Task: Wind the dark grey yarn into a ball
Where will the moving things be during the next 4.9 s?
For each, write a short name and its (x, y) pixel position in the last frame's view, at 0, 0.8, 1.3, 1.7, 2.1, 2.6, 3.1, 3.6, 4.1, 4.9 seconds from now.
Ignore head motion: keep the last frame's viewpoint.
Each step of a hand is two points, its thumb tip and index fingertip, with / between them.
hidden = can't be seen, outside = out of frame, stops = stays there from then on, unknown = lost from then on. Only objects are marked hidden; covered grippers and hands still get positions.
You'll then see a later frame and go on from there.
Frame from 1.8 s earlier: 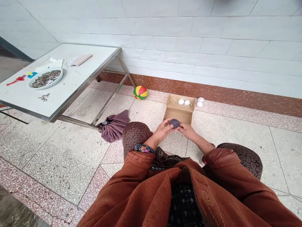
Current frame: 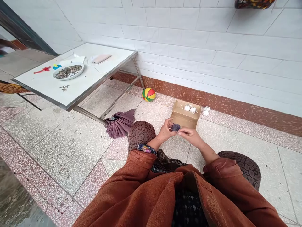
dark grey yarn ball: (176, 127) (184, 137) (175, 127) (184, 135) (178, 131) (180, 129) (182, 133) (181, 113) (187, 105) (189, 113)
left hand: (178, 134)/(174, 120) (183, 143)/(185, 126) (178, 131)/(172, 118) (183, 140)/(183, 123) (179, 136)/(177, 120) (180, 133)/(177, 119) (181, 139)/(182, 121) (183, 117)/(181, 101) (188, 109)/(185, 98) (188, 116)/(191, 105)
right hand: (178, 133)/(177, 134) (182, 127)/(182, 129) (178, 139)/(178, 141) (185, 128)/(184, 130) (181, 137)/(180, 139) (181, 133)/(180, 135) (183, 128)/(181, 130) (183, 117)/(182, 120) (188, 114)/(187, 117) (190, 114)/(189, 117)

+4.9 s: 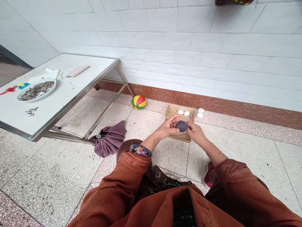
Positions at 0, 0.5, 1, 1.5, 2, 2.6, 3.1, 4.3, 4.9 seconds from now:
dark grey yarn ball: (182, 126) (180, 126) (185, 130) (177, 122) (181, 126) (182, 128) (177, 124) (180, 129) (176, 122)
left hand: (181, 132)/(183, 117) (183, 132)/(182, 120) (184, 135)/(187, 120) (180, 126)/(178, 119) (184, 128)/(183, 124) (182, 131)/(183, 119) (180, 127)/(178, 121) (182, 134)/(181, 121) (178, 125)/(175, 115)
right hand: (183, 126)/(183, 129) (182, 127)/(181, 129) (186, 123)/(185, 126) (182, 129)/(180, 131) (184, 125)/(183, 127) (184, 124)/(183, 127) (180, 131)/(180, 133) (181, 127)/(181, 129) (181, 128)/(180, 131)

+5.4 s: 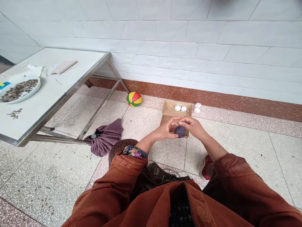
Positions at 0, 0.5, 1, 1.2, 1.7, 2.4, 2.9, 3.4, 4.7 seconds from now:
dark grey yarn ball: (180, 131) (172, 122) (176, 126) (171, 121) (179, 132) (176, 128) (174, 124) (173, 126) (177, 128)
left hand: (179, 137)/(182, 119) (174, 127)/(171, 114) (175, 130)/(176, 116) (172, 124)/(170, 113) (178, 138)/(180, 116) (177, 134)/(176, 116) (174, 128)/(171, 115) (175, 131)/(173, 117) (177, 133)/(180, 121)
right hand: (179, 122)/(179, 124) (175, 130)/(175, 132) (179, 123)/(180, 126) (175, 130)/(176, 133) (179, 122)/(179, 125) (176, 127)/(176, 129) (178, 127)/(179, 129) (177, 126)/(177, 128) (179, 123)/(180, 126)

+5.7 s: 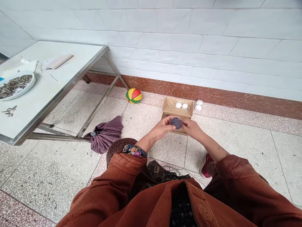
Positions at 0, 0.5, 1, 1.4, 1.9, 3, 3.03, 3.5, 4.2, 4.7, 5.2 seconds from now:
dark grey yarn ball: (176, 123) (172, 124) (176, 123) (172, 121) (178, 126) (173, 121) (173, 121) (179, 131) (173, 127) (172, 121) (178, 130)
left hand: (177, 128)/(178, 119) (174, 130)/(174, 121) (175, 128)/(179, 117) (174, 127)/(174, 117) (177, 132)/(180, 117) (174, 126)/(175, 117) (173, 125)/(174, 117) (177, 136)/(181, 119) (174, 132)/(175, 120) (172, 126)/(173, 117) (177, 136)/(180, 119)
right hand: (179, 124)/(180, 128) (175, 131)/(175, 133) (180, 120)/(179, 123) (176, 127)/(175, 128) (180, 120)/(180, 123) (177, 125)/(178, 128) (177, 126)/(177, 129) (179, 122)/(179, 124) (176, 126)/(175, 128) (177, 124)/(178, 127) (178, 123)/(177, 125)

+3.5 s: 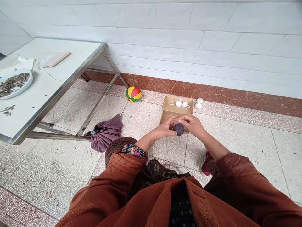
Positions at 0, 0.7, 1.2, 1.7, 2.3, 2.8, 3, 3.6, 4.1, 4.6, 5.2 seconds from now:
dark grey yarn ball: (179, 129) (173, 125) (172, 120) (177, 129) (171, 119) (179, 126) (180, 127) (180, 126) (173, 121) (180, 129) (172, 121)
left hand: (177, 135)/(181, 117) (174, 130)/(175, 119) (171, 125)/(173, 116) (177, 135)/(179, 117) (175, 124)/(172, 116) (182, 131)/(182, 119) (182, 129)/(184, 123) (179, 126)/(184, 119) (174, 124)/(174, 115) (180, 133)/(181, 120) (175, 127)/(174, 117)
right hand: (179, 120)/(179, 122) (175, 125)/(175, 127) (177, 122)/(178, 125) (177, 121)/(177, 123) (175, 127)/(176, 129) (180, 119)/(179, 122) (179, 120)/(179, 123) (180, 120)/(181, 123) (177, 128)/(177, 130) (180, 120)/(181, 123) (176, 126)/(175, 128)

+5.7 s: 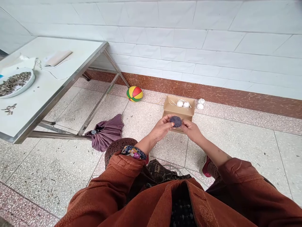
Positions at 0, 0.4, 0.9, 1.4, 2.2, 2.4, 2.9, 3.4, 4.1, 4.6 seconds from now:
dark grey yarn ball: (176, 122) (174, 122) (175, 121) (176, 124) (174, 121) (182, 128) (184, 120) (181, 136) (173, 129) (178, 134)
left hand: (175, 124)/(176, 117) (177, 126)/(174, 118) (175, 123)/(177, 117) (178, 128)/(177, 119) (177, 125)/(177, 117) (181, 131)/(183, 117) (187, 123)/(186, 117) (185, 143)/(184, 131) (176, 135)/(173, 124) (180, 141)/(179, 125)
right hand: (179, 124)/(179, 127) (177, 128)/(176, 130) (178, 124)/(178, 127) (180, 122)/(180, 124) (178, 128)/(176, 129) (183, 121)/(182, 123) (187, 129)/(185, 131) (183, 132)/(184, 132) (174, 139)/(174, 141) (180, 127)/(178, 129)

